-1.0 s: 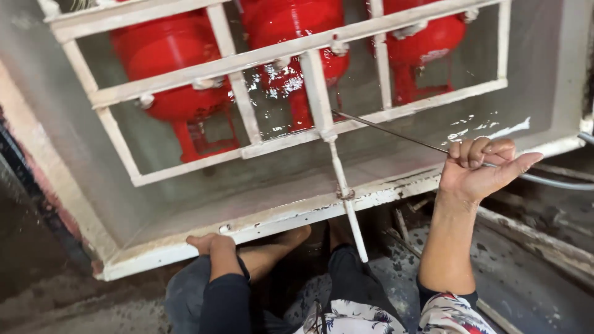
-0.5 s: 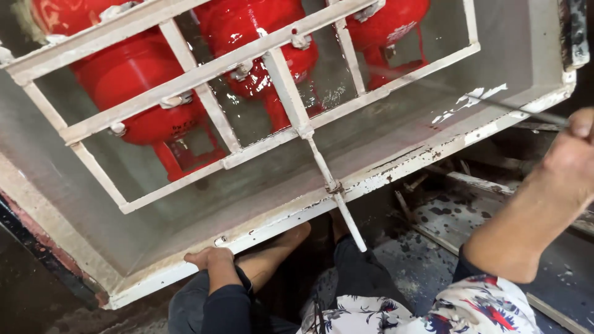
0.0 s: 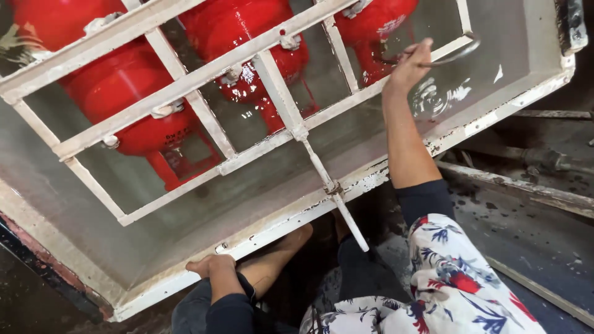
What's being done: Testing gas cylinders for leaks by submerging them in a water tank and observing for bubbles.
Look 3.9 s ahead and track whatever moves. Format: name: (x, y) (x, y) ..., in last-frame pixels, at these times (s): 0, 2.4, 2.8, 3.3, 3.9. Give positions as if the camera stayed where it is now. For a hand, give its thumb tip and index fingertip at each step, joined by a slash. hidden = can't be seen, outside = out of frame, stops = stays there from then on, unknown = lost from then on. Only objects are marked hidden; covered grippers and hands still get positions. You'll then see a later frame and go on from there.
hooked metal rod: (425, 63) (466, 12) (404, 17) (329, 97) (470, 22)
red gas cylinder: (376, 19) outside outside outside outside
left hand: (186, 261)/(203, 257) (175, 269)/(187, 261) (180, 264)/(190, 256) (182, 262)/(194, 252) (181, 262)/(195, 254)
right hand: (433, 39)/(411, 53) outside (405, 15)/(399, 19) (339, 76)/(338, 77) outside/(473, 6)

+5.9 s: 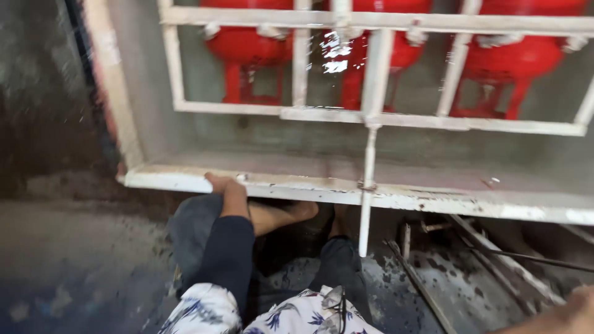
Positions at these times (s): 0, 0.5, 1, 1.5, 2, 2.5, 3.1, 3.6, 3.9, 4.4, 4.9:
hooked metal rod: (534, 260) (458, 201) (463, 198) (457, 190) (466, 203) (428, 253) outside outside outside (186, 228) (197, 206)
left hand: (204, 176)/(218, 179) (203, 182)/(220, 192) (205, 178)/(225, 190) (199, 183)/(215, 183) (200, 168)/(195, 187) (370, 217)/(365, 202) outside outside outside (173, 244)/(188, 242) (185, 170)/(193, 170)
right hand: (590, 241)/(567, 243) (452, 204)/(462, 205) (460, 195)/(468, 199) (450, 191)/(463, 192) (463, 204)/(468, 207) (429, 261)/(429, 262) outside (421, 327)/(422, 313) (403, 291)/(407, 279) (414, 271)/(420, 267) (423, 275)/(423, 271)

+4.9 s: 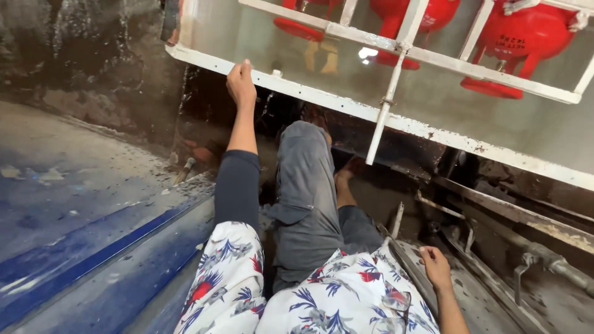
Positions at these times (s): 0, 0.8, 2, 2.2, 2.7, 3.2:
hooked metal rod: (237, 106) (257, 91) stops
left hand: (246, 60)/(248, 68) (275, 122)/(273, 117) (336, 153)/(315, 140) (337, 150)/(315, 139) (337, 152)/(314, 139) (333, 147)/(309, 137)
right hand: (422, 248)/(421, 248) (415, 248)/(416, 249) (359, 170)/(369, 149) (368, 170)/(370, 147) (364, 169)/(365, 145) (365, 161)/(365, 139)

